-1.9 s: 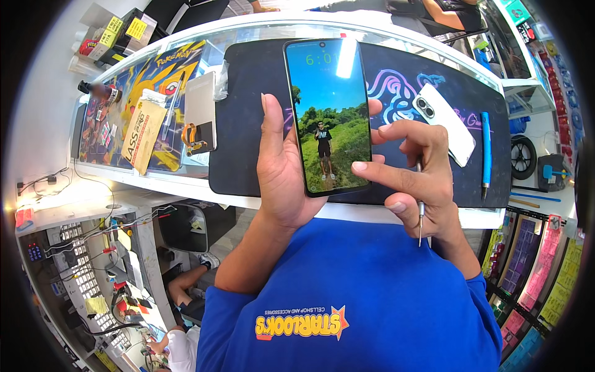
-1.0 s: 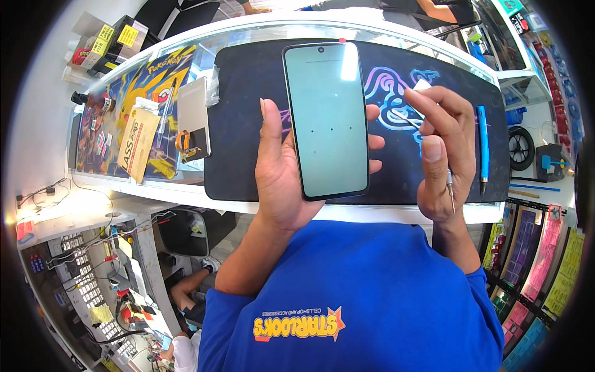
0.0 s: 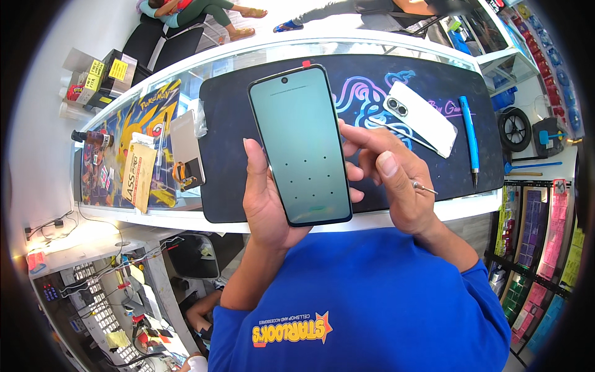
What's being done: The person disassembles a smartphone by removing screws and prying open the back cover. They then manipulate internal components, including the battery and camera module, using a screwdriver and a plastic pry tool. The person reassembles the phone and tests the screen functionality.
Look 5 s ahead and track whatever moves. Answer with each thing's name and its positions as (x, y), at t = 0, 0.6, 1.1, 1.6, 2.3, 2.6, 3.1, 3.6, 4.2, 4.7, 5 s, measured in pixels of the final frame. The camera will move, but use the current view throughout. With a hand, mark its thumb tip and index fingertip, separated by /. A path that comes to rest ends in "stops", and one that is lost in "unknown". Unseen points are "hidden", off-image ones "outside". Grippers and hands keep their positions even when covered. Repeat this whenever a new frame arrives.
smartphone with exposed battery: (301, 145) (313, 154) (319, 158) (323, 165) (332, 168) (333, 169) (330, 166) (306, 152) stops
small silver screwdriver: (416, 185) (424, 198) (422, 201) (411, 165) (417, 149) (417, 148) (413, 145) (411, 193) (404, 195) stops
left hand: (236, 141)/(322, 115) (240, 151)/(344, 134) (244, 159)/(348, 143) (253, 157)/(341, 140) (254, 163)/(351, 154) (262, 159)/(343, 148) (258, 156)/(343, 147) (240, 151)/(331, 132) stops
right hand: (384, 157)/(344, 128) (397, 173)/(356, 147) (401, 183)/(361, 154) (352, 176)/(355, 109) (346, 167)/(349, 102) (345, 163)/(349, 99) (347, 160)/(350, 90) (369, 186)/(352, 143) (367, 199)/(349, 145) (365, 207)/(350, 151) (363, 206)/(346, 149)

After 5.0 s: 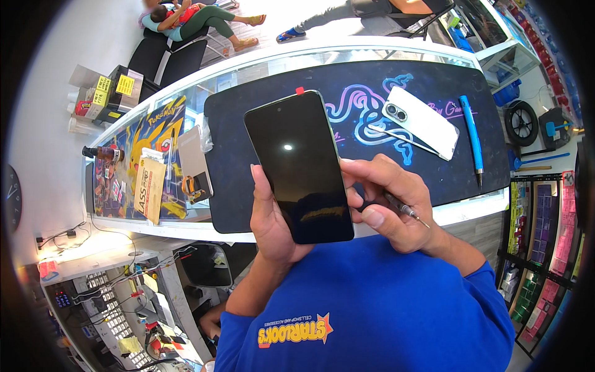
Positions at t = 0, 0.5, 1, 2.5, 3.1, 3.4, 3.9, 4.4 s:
smartphone with exposed battery: (301, 167) (298, 170) (337, 178) (313, 163) (316, 166) (321, 167) (316, 166) (329, 176)
small silver screwdriver: (402, 206) (410, 197) (420, 129) (411, 196) (416, 203) (418, 205) (413, 197) (418, 160)
left hand: (239, 167)/(324, 145) (242, 164)/(327, 149) (323, 182)/(341, 159) (244, 167)/(327, 141) (245, 167)/(333, 146) (244, 169)/(333, 145) (246, 166)/(330, 143) (277, 164)/(332, 154)
right hand: (359, 215)/(341, 160) (374, 195)/(351, 148) (361, 129)/(352, 122) (383, 190)/(350, 156) (387, 197)/(355, 158) (389, 197)/(357, 157) (382, 187)/(354, 154) (386, 151)/(353, 126)

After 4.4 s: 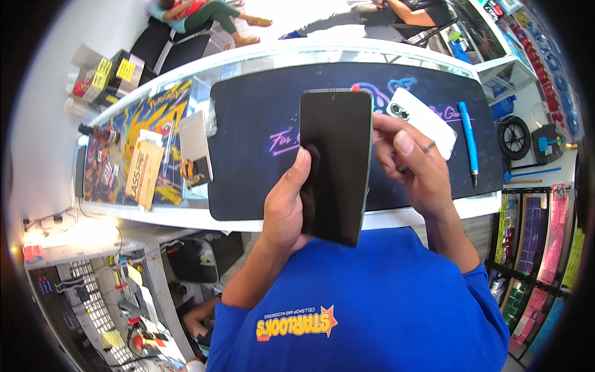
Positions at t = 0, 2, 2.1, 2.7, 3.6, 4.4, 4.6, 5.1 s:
smartphone with exposed battery: (335, 166) (357, 175) stops
small silver screwdriver: (425, 149) (449, 164) (452, 164) (447, 159) (283, 177) (416, 138) (412, 149) (405, 163)
left hand: (288, 146)/(340, 142) (284, 126)/(279, 122) (285, 125)/(279, 121) (269, 104)/(261, 126) (218, 189)/(234, 162) (356, 163)/(363, 155) (385, 161)/(388, 152) (374, 171)/(372, 165)
right hand: (397, 138)/(364, 116) (453, 160)/(430, 178) (456, 161)/(432, 177) (454, 160)/(428, 168) (293, 193)/(277, 165) (412, 170)/(413, 159) (425, 159)/(424, 149) (418, 172)/(419, 161)

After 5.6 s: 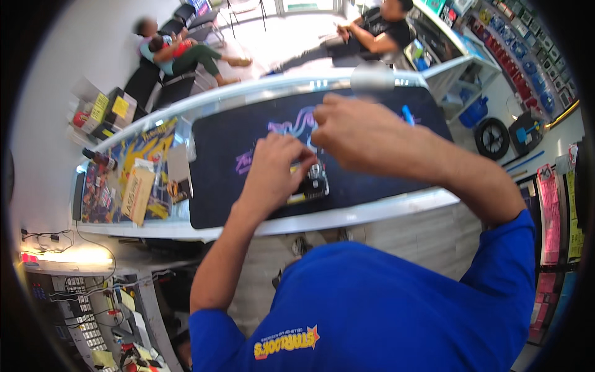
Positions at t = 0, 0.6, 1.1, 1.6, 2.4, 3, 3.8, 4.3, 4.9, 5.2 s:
small silver screwdriver: (332, 151) (327, 141) (345, 150) (360, 150) (354, 159) (364, 170) (359, 153) (347, 151) stops
left hand: (311, 165)/(309, 158) (300, 157)/(307, 155) (305, 189)/(306, 180) (307, 185)/(304, 179) (301, 189)/(304, 176) (312, 188)/(313, 181) (297, 162)/(294, 165) (315, 160)/(313, 155) (310, 154)/(309, 151) (316, 162)/(313, 158)
right hand: (332, 151)/(328, 144) (334, 143)/(330, 138) (353, 155)/(352, 148) (359, 159)/(358, 152) (361, 164)/(361, 157) (368, 174)/(368, 166) (354, 159)/(351, 153) (354, 159)/(350, 148) (349, 149)/(345, 137) (348, 157)/(349, 148)

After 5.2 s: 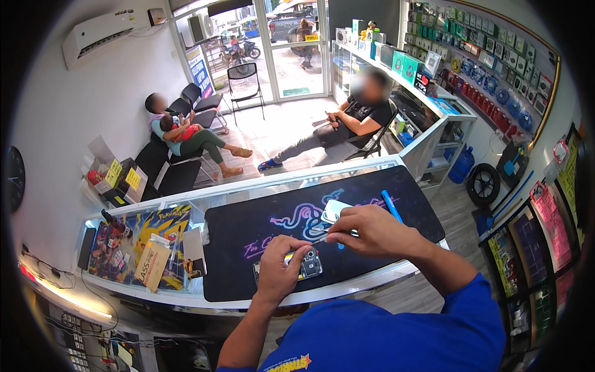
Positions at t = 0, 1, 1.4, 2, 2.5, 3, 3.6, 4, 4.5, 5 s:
small silver screwdriver: (330, 237) (331, 238) (325, 254) (328, 261) (308, 241) (300, 249) (299, 243) (298, 239) (310, 246) (307, 253)
left hand: (309, 249)/(306, 247) (284, 248)/(291, 254) (297, 269)/(291, 262) (301, 276)/(293, 270) (298, 251)/(294, 246) (294, 259)/(296, 250) (296, 258)/(296, 249) (283, 254)/(279, 250) (294, 265)/(292, 256) (296, 266)/(292, 255)
right hand: (332, 244)/(333, 236) (338, 241)/(337, 234) (333, 259)/(328, 248) (338, 268)/(332, 255) (319, 240)/(317, 232) (303, 243)/(306, 238) (304, 245)/(305, 240) (316, 234)/(316, 229) (317, 247)/(316, 242) (314, 253)/(316, 248)

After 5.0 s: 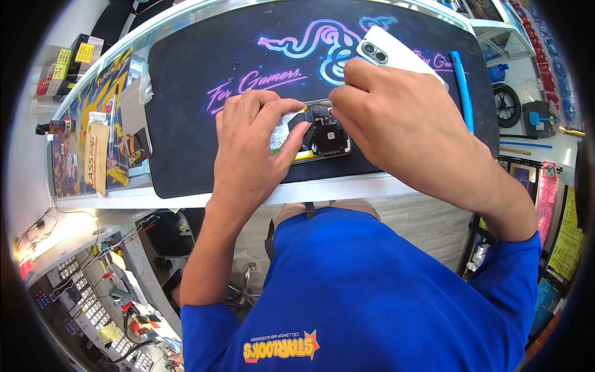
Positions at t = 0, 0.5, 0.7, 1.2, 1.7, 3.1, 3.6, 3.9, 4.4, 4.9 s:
small silver screwdriver: (329, 112) (373, 82) (389, 83) (398, 92) (355, 98) (293, 90) (327, 8) (489, 42) (528, 179) (526, 200)
small clear plastic strip: hidden hidden hidden hidden hidden hidden (289, 12) (456, 54) (509, 168) hidden
left hand: (301, 129)/(296, 108) (303, 112)/(303, 101) (303, 104)/(302, 96) (303, 104)/(300, 101) (264, 89)/(257, 101) (263, 107)/(259, 108) (244, 110)/(245, 111) (220, 126)/(228, 133) (342, 105)/(339, 122) (481, 177)/(464, 179)
right hand: (344, 115)/(350, 104) (380, 88)/(381, 76) (398, 89)/(399, 77) (406, 97)/(405, 87) (352, 104)/(344, 85) (297, 89)/(282, 82) (304, 23)/(311, 28) (461, 38)/(452, 43) (523, 156)/(509, 144) (520, 180)/(510, 171)

